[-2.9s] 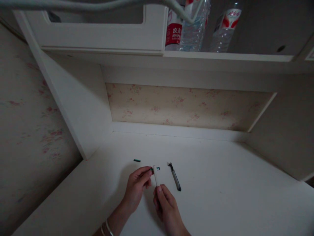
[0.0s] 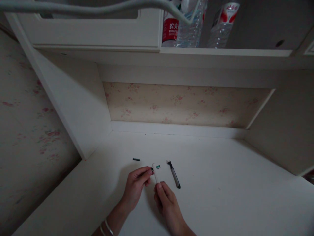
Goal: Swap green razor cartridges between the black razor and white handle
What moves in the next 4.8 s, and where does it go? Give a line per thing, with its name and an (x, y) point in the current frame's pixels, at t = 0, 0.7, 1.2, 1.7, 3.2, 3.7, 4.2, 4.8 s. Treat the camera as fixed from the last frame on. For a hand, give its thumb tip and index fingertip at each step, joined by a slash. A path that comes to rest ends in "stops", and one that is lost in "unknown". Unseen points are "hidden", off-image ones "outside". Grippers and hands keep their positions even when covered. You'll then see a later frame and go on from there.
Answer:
white toothbrush: hidden (155, 185) (157, 182) (160, 180) (156, 184) (159, 181) (161, 180) (154, 184)

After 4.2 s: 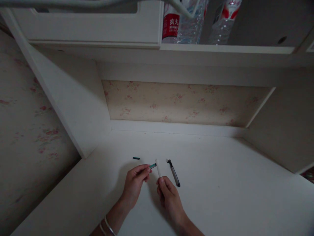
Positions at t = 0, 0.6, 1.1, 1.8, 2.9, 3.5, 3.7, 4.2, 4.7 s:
white toothbrush: (160, 178) (154, 183) (159, 179) (158, 180) (155, 183) (159, 180) (156, 180) (158, 179) (155, 182)

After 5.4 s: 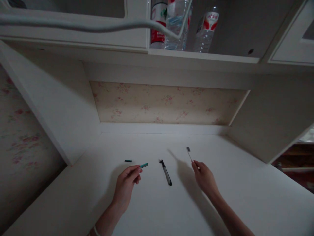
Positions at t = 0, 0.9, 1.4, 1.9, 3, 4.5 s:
white toothbrush: (194, 163) (206, 167) (209, 171) stops
green razor cartridge: (144, 165) (145, 167) (150, 172) (150, 176) (213, 167) (213, 166)
left hand: (140, 169)/(140, 167) (141, 169)/(142, 168) (145, 173)/(147, 172) (147, 173)/(149, 173) (150, 175)/(151, 176) (131, 161)/(127, 156)
right hand: (193, 163)/(190, 163) (205, 165)/(205, 168) (164, 174)/(159, 166) (158, 179)/(152, 176) (215, 168)/(215, 168) (161, 170)/(160, 165)

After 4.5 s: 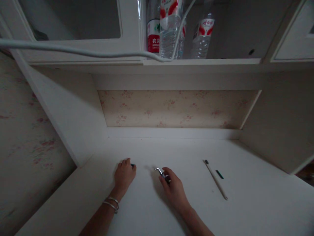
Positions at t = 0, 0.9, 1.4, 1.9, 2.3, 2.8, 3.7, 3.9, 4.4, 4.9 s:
green razor cartridge: (132, 165) (140, 169) (145, 176) (147, 179) (147, 180) (147, 181) (148, 185) (148, 186) (149, 183) (149, 182)
black and silver razor handle: (165, 176) (156, 186) (157, 193) (155, 196) (156, 196) (155, 197) (157, 202) (158, 203) (157, 199) (157, 198)
left hand: (134, 165)/(130, 160) (137, 169)/(141, 165) (141, 178)/(145, 171) (144, 183)/(147, 173) (143, 186)/(147, 174) (145, 185)/(149, 175) (145, 190)/(149, 180) (145, 192)/(151, 182) (146, 188)/(149, 178) (146, 186)/(151, 177)
right hand: (162, 175)/(161, 171) (156, 175)/(154, 185) (156, 181)/(155, 195) (154, 183)/(154, 200) (155, 184)/(155, 199) (153, 185)/(153, 202) (154, 188)/(154, 203) (154, 189)/(152, 203) (156, 185)/(149, 198) (155, 185)/(151, 197)

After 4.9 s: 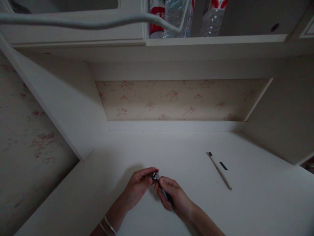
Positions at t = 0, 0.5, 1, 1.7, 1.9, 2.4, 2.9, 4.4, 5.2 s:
left hand: (152, 179)/(155, 169) (153, 182)/(154, 170) (153, 182)/(155, 171) (153, 185)/(157, 180) (152, 183)/(156, 177) (151, 182)/(155, 175) (152, 181)/(156, 177) (152, 182)/(156, 181) (147, 176)/(151, 171)
right hand: (161, 178)/(156, 189) (160, 179)/(161, 192) (161, 179)/(162, 191) (160, 180)/(163, 193) (161, 178)/(164, 191) (160, 179)/(163, 192) (161, 180)/(161, 191) (161, 180)/(162, 195) (162, 178)/(164, 193)

